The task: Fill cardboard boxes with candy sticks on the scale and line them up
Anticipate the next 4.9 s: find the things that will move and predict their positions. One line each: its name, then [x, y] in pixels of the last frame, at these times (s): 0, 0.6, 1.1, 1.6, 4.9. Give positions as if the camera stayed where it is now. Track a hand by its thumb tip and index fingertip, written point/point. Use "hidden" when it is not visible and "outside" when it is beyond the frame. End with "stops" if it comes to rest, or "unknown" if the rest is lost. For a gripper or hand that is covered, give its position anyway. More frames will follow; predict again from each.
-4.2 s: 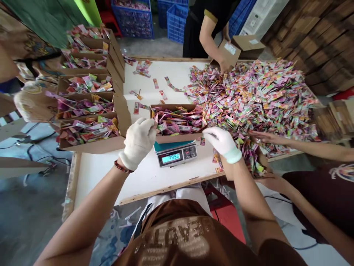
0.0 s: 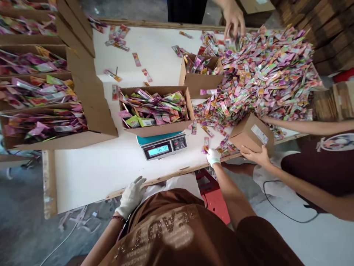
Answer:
left hand: [143, 187]/[145, 180] [137, 182]/[139, 175] [125, 123]/[131, 115] [175, 119]/[173, 111] [139, 181]/[141, 176]
right hand: [208, 150]/[207, 152] [191, 112]/[189, 102] unknown

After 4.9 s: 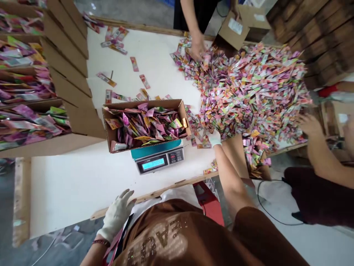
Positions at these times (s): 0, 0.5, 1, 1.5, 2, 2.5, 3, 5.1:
cardboard box of candy sticks: [246, 155] [246, 155] [246, 155] [246, 155] [246, 155] [246, 163] [246, 161] [144, 140]
left hand: [131, 199]/[134, 192] [129, 205]/[132, 196] [109, 195]/[110, 186] [136, 146]/[142, 138] [109, 167]/[116, 156] [133, 145]/[141, 138] [163, 130]/[160, 128] unknown
right hand: [204, 133]/[206, 129] [161, 132]/[157, 110] unknown

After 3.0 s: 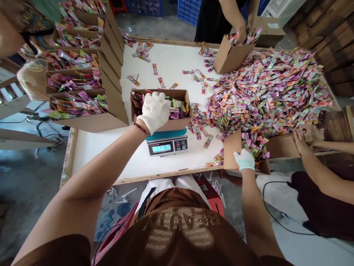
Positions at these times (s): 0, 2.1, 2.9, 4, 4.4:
cardboard box of candy sticks: [161, 109] hidden [71, 103] stops
cardboard box of candy sticks: [245, 151] [154, 111] [158, 115] [80, 146] [61, 122]
cardboard box of candy sticks: [233, 53] [233, 53] [233, 53] [197, 81] [176, 83]
right hand: [236, 152]/[240, 153] [183, 118]/[179, 111] [184, 119]/[180, 112] [197, 83]/[199, 83] [179, 96]/[180, 99]

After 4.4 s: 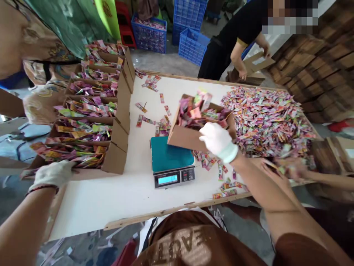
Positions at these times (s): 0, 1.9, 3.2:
cardboard box of candy sticks: [77, 159] [82, 175] [82, 175]
cardboard box of candy sticks: [200, 126] [181, 154] [180, 153]
left hand: [76, 166]/[80, 162] [146, 209]/[144, 201] [166, 144]/[167, 143]
right hand: [200, 135]/[201, 137] [194, 152]/[192, 149] [195, 155]/[194, 136]

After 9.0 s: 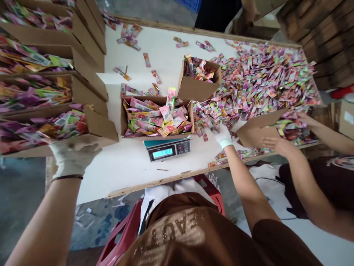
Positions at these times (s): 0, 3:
cardboard box of candy sticks: [58, 132] [73, 93]
left hand: [70, 136]/[97, 134] [126, 120]/[111, 101]

